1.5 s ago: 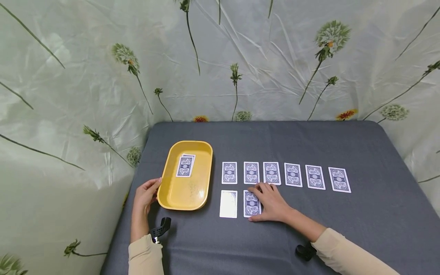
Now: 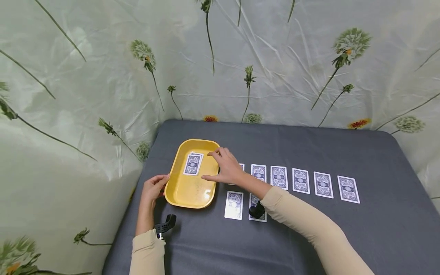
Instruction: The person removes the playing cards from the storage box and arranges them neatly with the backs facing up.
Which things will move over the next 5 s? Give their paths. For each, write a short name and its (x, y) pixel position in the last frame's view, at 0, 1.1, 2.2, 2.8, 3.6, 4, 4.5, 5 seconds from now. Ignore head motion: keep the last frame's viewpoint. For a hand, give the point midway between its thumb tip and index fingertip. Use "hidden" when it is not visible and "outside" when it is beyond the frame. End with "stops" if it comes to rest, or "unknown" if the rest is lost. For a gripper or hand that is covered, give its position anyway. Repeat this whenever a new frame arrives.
blue-backed playing card: (192, 164) (190, 164) (192, 164) (207, 163) (261, 181) (283, 205) (281, 209) (281, 209)
right hand: (203, 167) (185, 163) (189, 165) (204, 164) (259, 183) (279, 206) (279, 212) (277, 211)

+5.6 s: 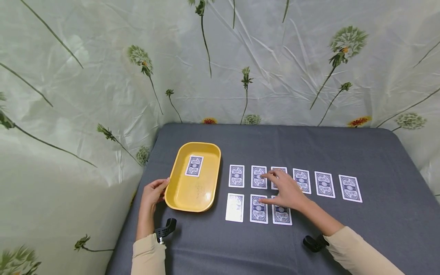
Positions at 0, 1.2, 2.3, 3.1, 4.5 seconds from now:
right hand: (258, 190) (189, 176) (189, 170) (188, 166) (185, 172)

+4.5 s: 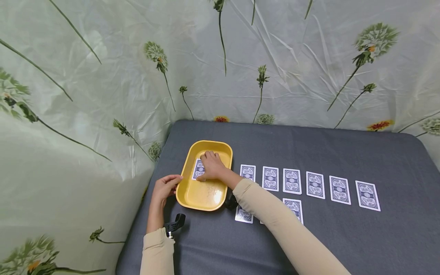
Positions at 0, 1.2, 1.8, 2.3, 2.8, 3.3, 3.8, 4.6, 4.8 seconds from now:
blue-backed playing card: (200, 170) (198, 177) (197, 192) (198, 193) (199, 191) (210, 176) (250, 170) (328, 190) (339, 199)
right hand: (196, 170) (195, 178) (190, 192) (194, 193) (194, 191) (205, 177) (245, 171) (323, 190) (334, 200)

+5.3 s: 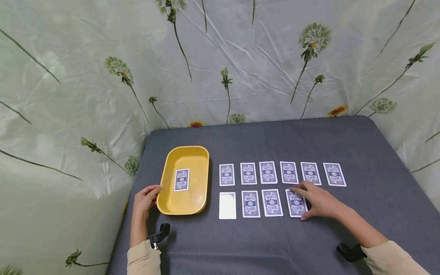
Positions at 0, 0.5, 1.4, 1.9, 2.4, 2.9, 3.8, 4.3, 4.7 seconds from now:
right hand: (295, 206) (293, 205) (260, 178) (208, 168) (178, 176) (171, 180) (177, 180) stops

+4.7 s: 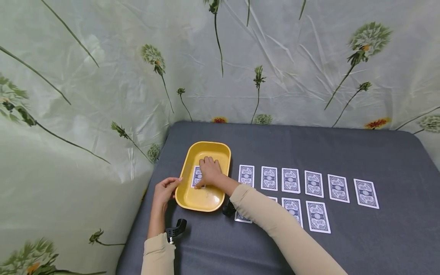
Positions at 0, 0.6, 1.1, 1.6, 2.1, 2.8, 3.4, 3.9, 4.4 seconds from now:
blue-backed playing card: (199, 176) (197, 194) (197, 195) (196, 195) (205, 181) (247, 169) (296, 172) (339, 189) (348, 216)
right hand: (195, 177) (193, 194) (195, 197) (193, 196) (200, 183) (243, 170) (293, 175) (337, 190) (346, 218)

